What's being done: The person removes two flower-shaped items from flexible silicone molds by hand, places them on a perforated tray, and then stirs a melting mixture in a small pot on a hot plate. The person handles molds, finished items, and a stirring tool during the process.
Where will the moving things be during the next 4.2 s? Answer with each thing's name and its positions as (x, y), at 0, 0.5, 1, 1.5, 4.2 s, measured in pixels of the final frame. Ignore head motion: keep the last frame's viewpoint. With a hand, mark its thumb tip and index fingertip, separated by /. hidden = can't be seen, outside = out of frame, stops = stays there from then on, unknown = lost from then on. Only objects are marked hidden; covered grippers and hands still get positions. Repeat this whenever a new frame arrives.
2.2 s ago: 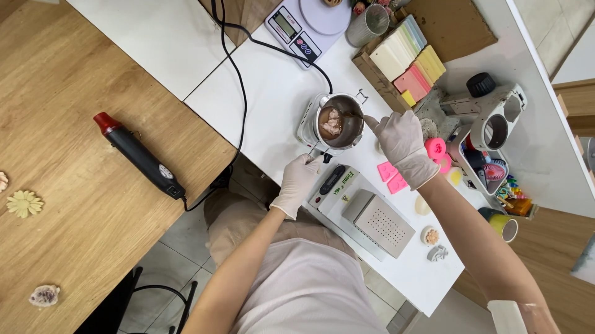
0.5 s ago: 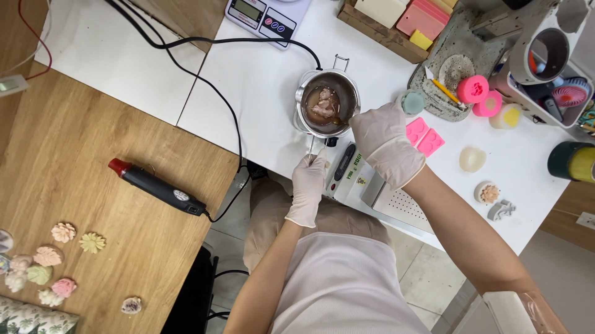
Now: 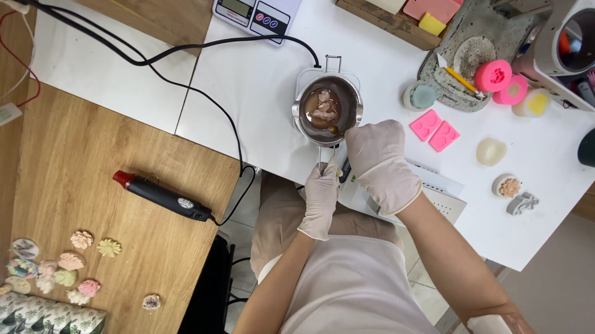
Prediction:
small steel melting pot: (327, 109) (323, 108) (324, 116) (327, 118) (312, 103)
thin metal stirring spoon: (340, 134) (338, 131) (339, 135) (337, 139) (343, 151)
left hand: (334, 162)/(336, 174) (347, 162)/(349, 165) (377, 190)/(366, 170) (378, 189)/(367, 168) unknown
right hand: (360, 147)/(361, 151) (356, 153)/(357, 153) (360, 157)/(360, 157) (355, 160)/(354, 161) (355, 162)/(346, 146)

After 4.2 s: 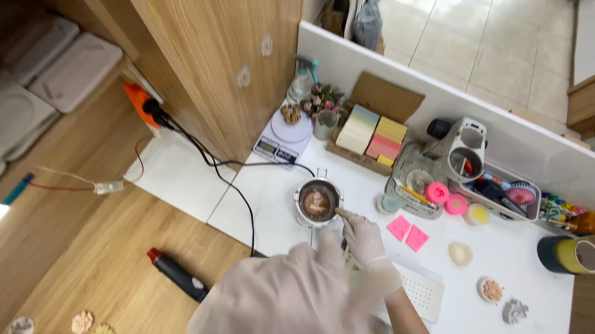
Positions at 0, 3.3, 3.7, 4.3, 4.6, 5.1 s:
small steel melting pot: (318, 200) (318, 200) (322, 196) (328, 211) (327, 214) (326, 208)
thin metal stirring spoon: (337, 212) hidden (337, 203) (343, 223) (343, 221) (348, 212)

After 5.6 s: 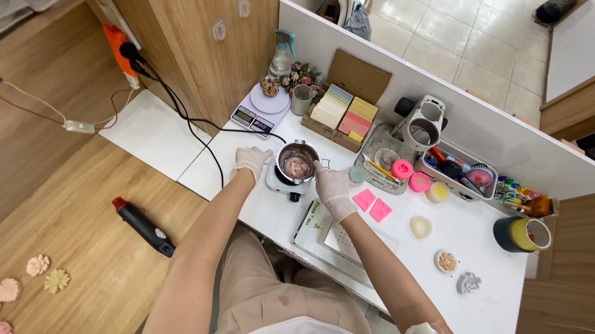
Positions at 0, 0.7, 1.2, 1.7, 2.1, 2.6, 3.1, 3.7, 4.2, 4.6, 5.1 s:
thin metal stirring spoon: (312, 162) (307, 162) (304, 161) (301, 161) (301, 163) (300, 167) (299, 170) (307, 167) (311, 160) (306, 161) (304, 165)
left hand: (255, 164)/(268, 152) (256, 163)/(269, 151) (258, 163)/(270, 152) (259, 158)/(270, 151) (256, 159)/(270, 149) (255, 160)/(271, 148) (255, 159)/(270, 147) (266, 155)/(268, 151) (263, 157)/(272, 150) stops
right hand: (317, 173)/(315, 164) (313, 172)/(312, 167) (312, 171)/(312, 166) (310, 172)/(310, 167) (309, 174)/(306, 166) (311, 176)/(305, 168) (317, 179)/(304, 169) (323, 178)/(311, 167) (317, 170)/(315, 163) (312, 170)/(311, 164) (308, 172)/(307, 166)

